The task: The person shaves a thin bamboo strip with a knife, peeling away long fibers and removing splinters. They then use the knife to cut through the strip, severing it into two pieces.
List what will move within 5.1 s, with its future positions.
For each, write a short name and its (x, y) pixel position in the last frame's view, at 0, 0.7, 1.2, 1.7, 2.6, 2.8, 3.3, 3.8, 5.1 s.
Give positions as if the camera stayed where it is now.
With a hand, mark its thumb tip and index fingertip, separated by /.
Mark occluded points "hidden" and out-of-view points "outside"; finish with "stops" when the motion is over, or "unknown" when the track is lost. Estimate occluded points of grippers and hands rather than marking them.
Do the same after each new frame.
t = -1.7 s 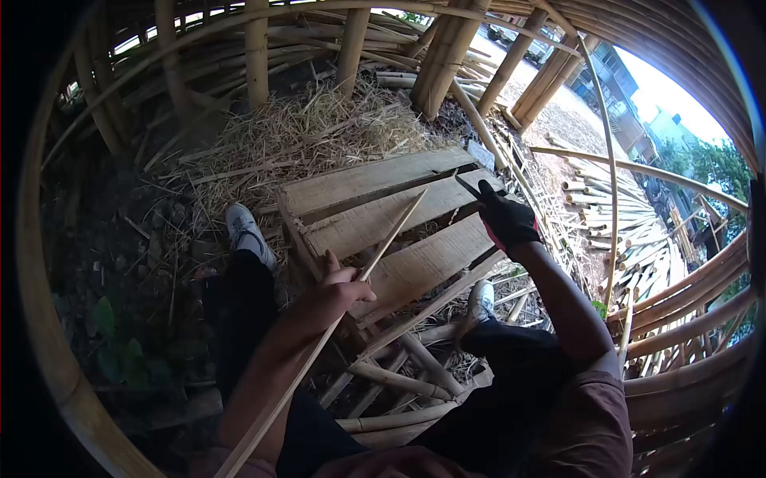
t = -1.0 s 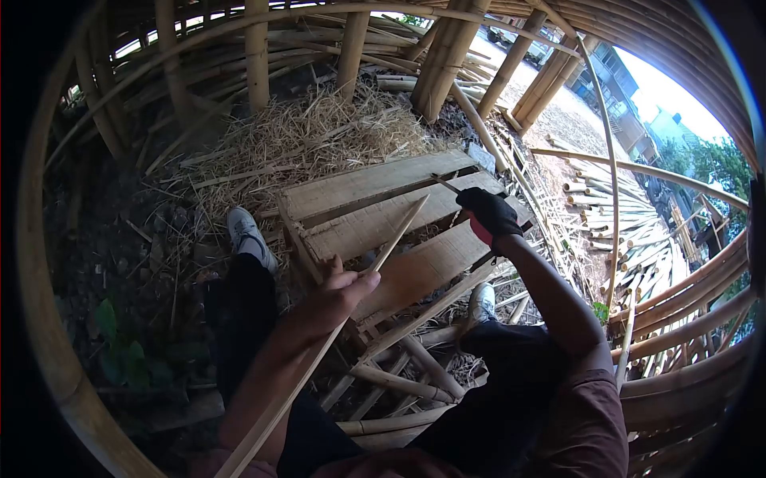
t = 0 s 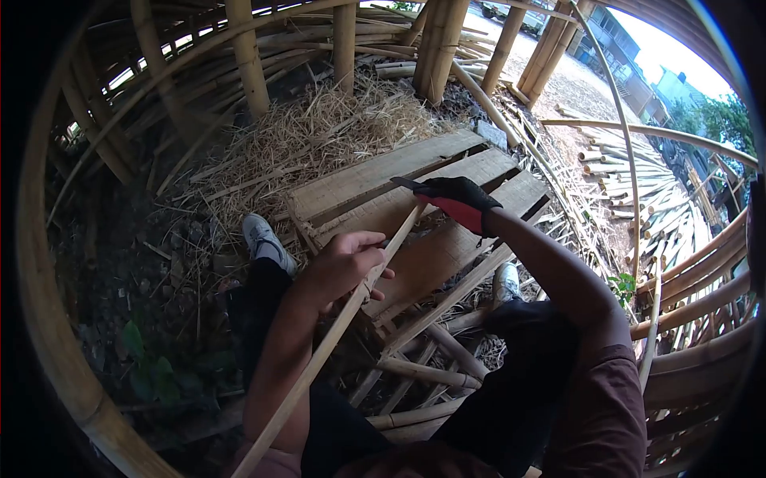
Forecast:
small knife: (415, 186) (433, 180) (433, 185) (443, 180) (429, 194) (430, 184) (432, 184) (424, 194) (438, 170)
left hand: (384, 251)/(383, 232) (393, 246)/(401, 266) (387, 244)/(396, 263) (388, 243)/(395, 263) (392, 247)/(400, 269) (386, 250)/(399, 267) (385, 251)/(398, 266) (386, 254)/(397, 270) (380, 258)/(391, 271)
right hand: (426, 199)/(418, 189) (434, 180)/(455, 204) (434, 183)/(453, 208) (439, 177)/(459, 208) (431, 190)/(457, 217) (432, 180)/(453, 208) (428, 180)/(451, 210) (426, 188)/(446, 219) (446, 172)/(447, 199)

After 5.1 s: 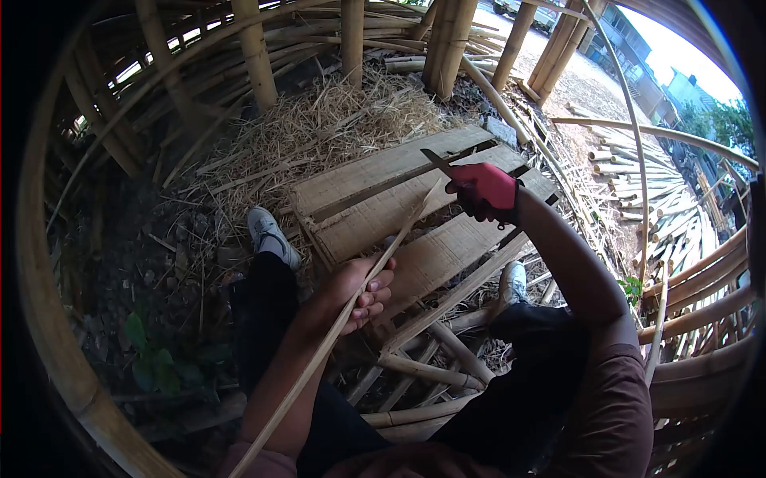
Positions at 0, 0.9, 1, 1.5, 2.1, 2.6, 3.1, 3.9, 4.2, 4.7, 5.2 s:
small knife: (444, 166) (419, 199) (419, 198) (416, 202) (406, 216) (373, 245) (382, 209) (437, 152) (435, 159) (413, 201) (407, 203)
left hand: (381, 255)/(391, 269) (385, 249)/(394, 264) (384, 254)/(393, 269) (387, 252)/(396, 266) (382, 261)/(384, 275) (380, 266)/(387, 263) (377, 258)/(385, 261) (365, 250)/(387, 296) (360, 244)/(382, 273) (361, 250)/(378, 271) (367, 250)/(384, 272)
right hand: (452, 168)/(452, 196) (437, 194)/(441, 213) (435, 189)/(439, 206) (431, 195)/(439, 208) (415, 210)/(428, 221) (398, 221)/(417, 245) (397, 192)/(402, 242) (446, 153)/(439, 194) (448, 159)/(442, 194) (419, 199)/(430, 228) (416, 204)/(428, 233)

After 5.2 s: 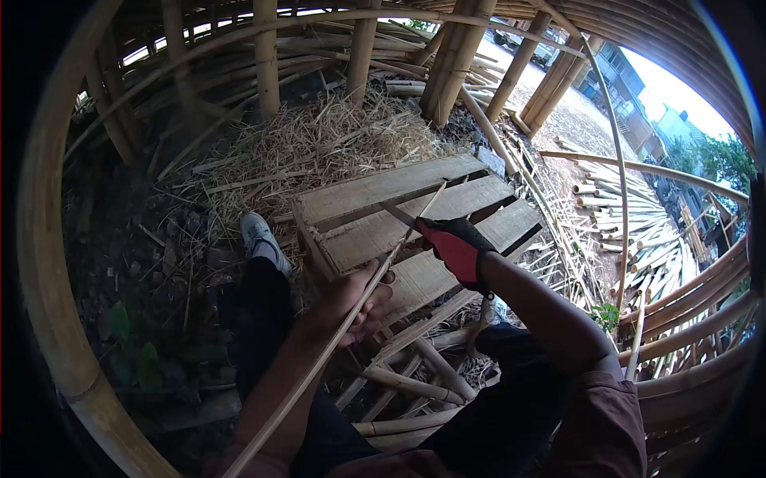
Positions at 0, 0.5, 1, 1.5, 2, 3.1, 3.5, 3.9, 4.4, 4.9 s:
long thin bamboo strip: (343, 329) (344, 327) (342, 324) (343, 325) (335, 321) (312, 308) (320, 307) (366, 328) (359, 338) (355, 340)
small knife: (410, 221) (408, 221) (405, 220) (394, 231) (457, 178) (477, 202) (476, 194) (425, 226) (416, 243) (412, 242)
left hand: (374, 261)/(389, 281) (373, 263)/(392, 280) (371, 257)/(391, 275) (371, 257)/(392, 277) (364, 254)/(383, 275) (343, 235)/(359, 251) (363, 230)/(370, 254) (402, 273)/(400, 299) (276, 204)/(319, 191) (250, 280)/(354, 205)
right hand: (419, 223)/(427, 250) (418, 223)/(422, 252) (420, 211)/(417, 257) (403, 264)/(390, 256) (459, 196)/(450, 205) (488, 208)/(485, 204) (475, 210)/(472, 194) (439, 237)/(435, 227) (436, 249)/(429, 243) (431, 248)/(425, 242)

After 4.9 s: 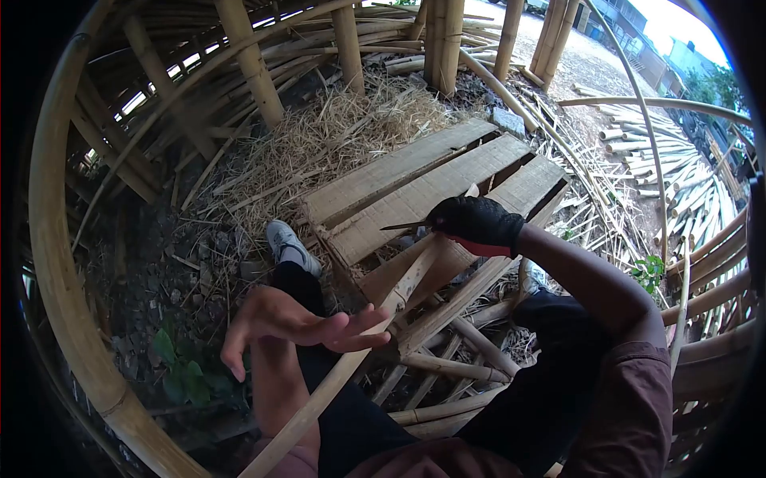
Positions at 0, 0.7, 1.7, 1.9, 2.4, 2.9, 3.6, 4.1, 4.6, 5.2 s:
long thin bamboo strip: (373, 332) (375, 331) (373, 339) (375, 336) (373, 334) (398, 342) (402, 330) (398, 322) (395, 319) (403, 328)
small knife: (419, 223) (414, 235) (443, 215) (451, 204) (460, 183) (487, 201) (476, 201) (474, 197) (453, 216) (464, 217)
left hand: (226, 296)/(321, 204) (405, 270)/(431, 290) (396, 283)/(407, 303) (397, 283)/(410, 302) (395, 286)/(406, 306) (419, 293)/(431, 316) (419, 290)/(430, 312) (414, 297)/(422, 308) (412, 304)/(417, 304) (415, 293)/(426, 312)
right hand: (439, 227)/(433, 221) (434, 238)/(428, 230) (450, 220)/(464, 240) (454, 209)/(470, 229) (470, 186)/(477, 205) (499, 210)/(506, 223) (481, 198)/(502, 224) (479, 196)/(495, 223) (464, 219)/(479, 243) (468, 220)/(485, 247)

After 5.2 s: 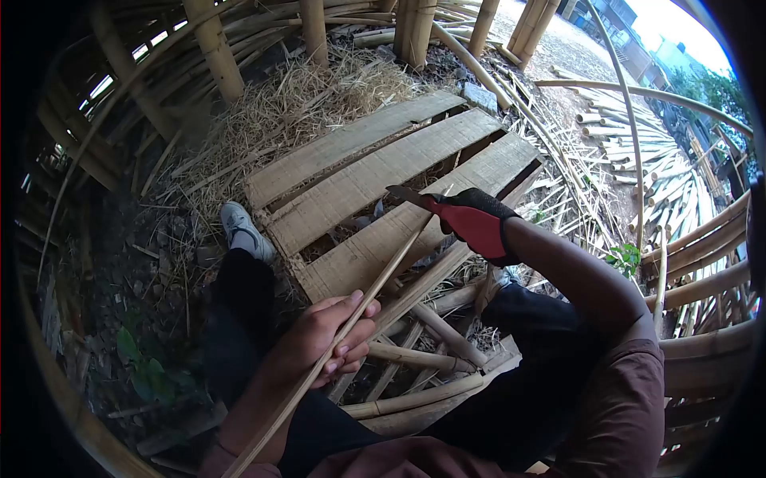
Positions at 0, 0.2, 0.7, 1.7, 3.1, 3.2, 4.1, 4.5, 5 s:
long thin bamboo strip: (342, 333) (339, 334) (336, 331) (330, 330) (333, 329) (335, 328) (343, 318) (346, 316) (350, 316)
small knife: (419, 200) (419, 192) (420, 189) (423, 189) (372, 243) (396, 204) (457, 144) (432, 186) (412, 208)
left hand: (356, 292)/(369, 315) (355, 290)/(367, 313) (357, 286)/(370, 308) (360, 297)/(365, 295) (360, 296)/(368, 301) (361, 292)/(368, 299) (352, 287)/(366, 308) stops
right hand: (423, 204)/(444, 234) (430, 193)/(449, 227) (430, 190)/(448, 226) (433, 201)/(446, 231) (389, 235)/(419, 270) (408, 211)/(427, 239) (460, 155)/(462, 171) (449, 194)/(458, 222) (427, 223)/(440, 255)

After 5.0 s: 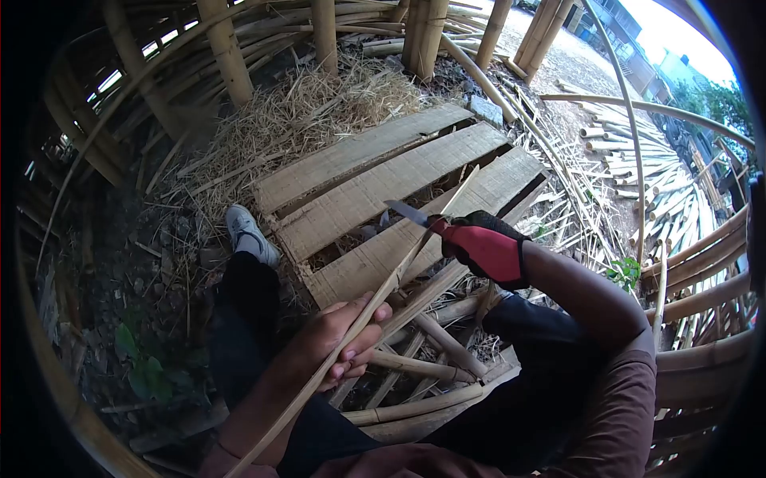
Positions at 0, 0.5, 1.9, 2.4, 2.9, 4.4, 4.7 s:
long thin bamboo strip: (359, 323) (357, 325) (344, 326) (359, 331) (331, 313) (308, 306) (308, 305)
small knife: (421, 219) (388, 253) (392, 231) (415, 253) (465, 239) (485, 169) (497, 165)
left hand: (366, 298)/(380, 317) (364, 298)/(378, 319) (354, 289)/(368, 310) (366, 297)/(385, 322) (346, 282)/(358, 299) (321, 272)/(332, 290) (321, 272)/(333, 290)
right hand: (436, 234)/(447, 265) (410, 261)/(424, 280) (397, 261)/(399, 258) (419, 289)/(409, 280) (460, 276)/(451, 264) (490, 172)/(510, 189) (503, 166)/(519, 184)

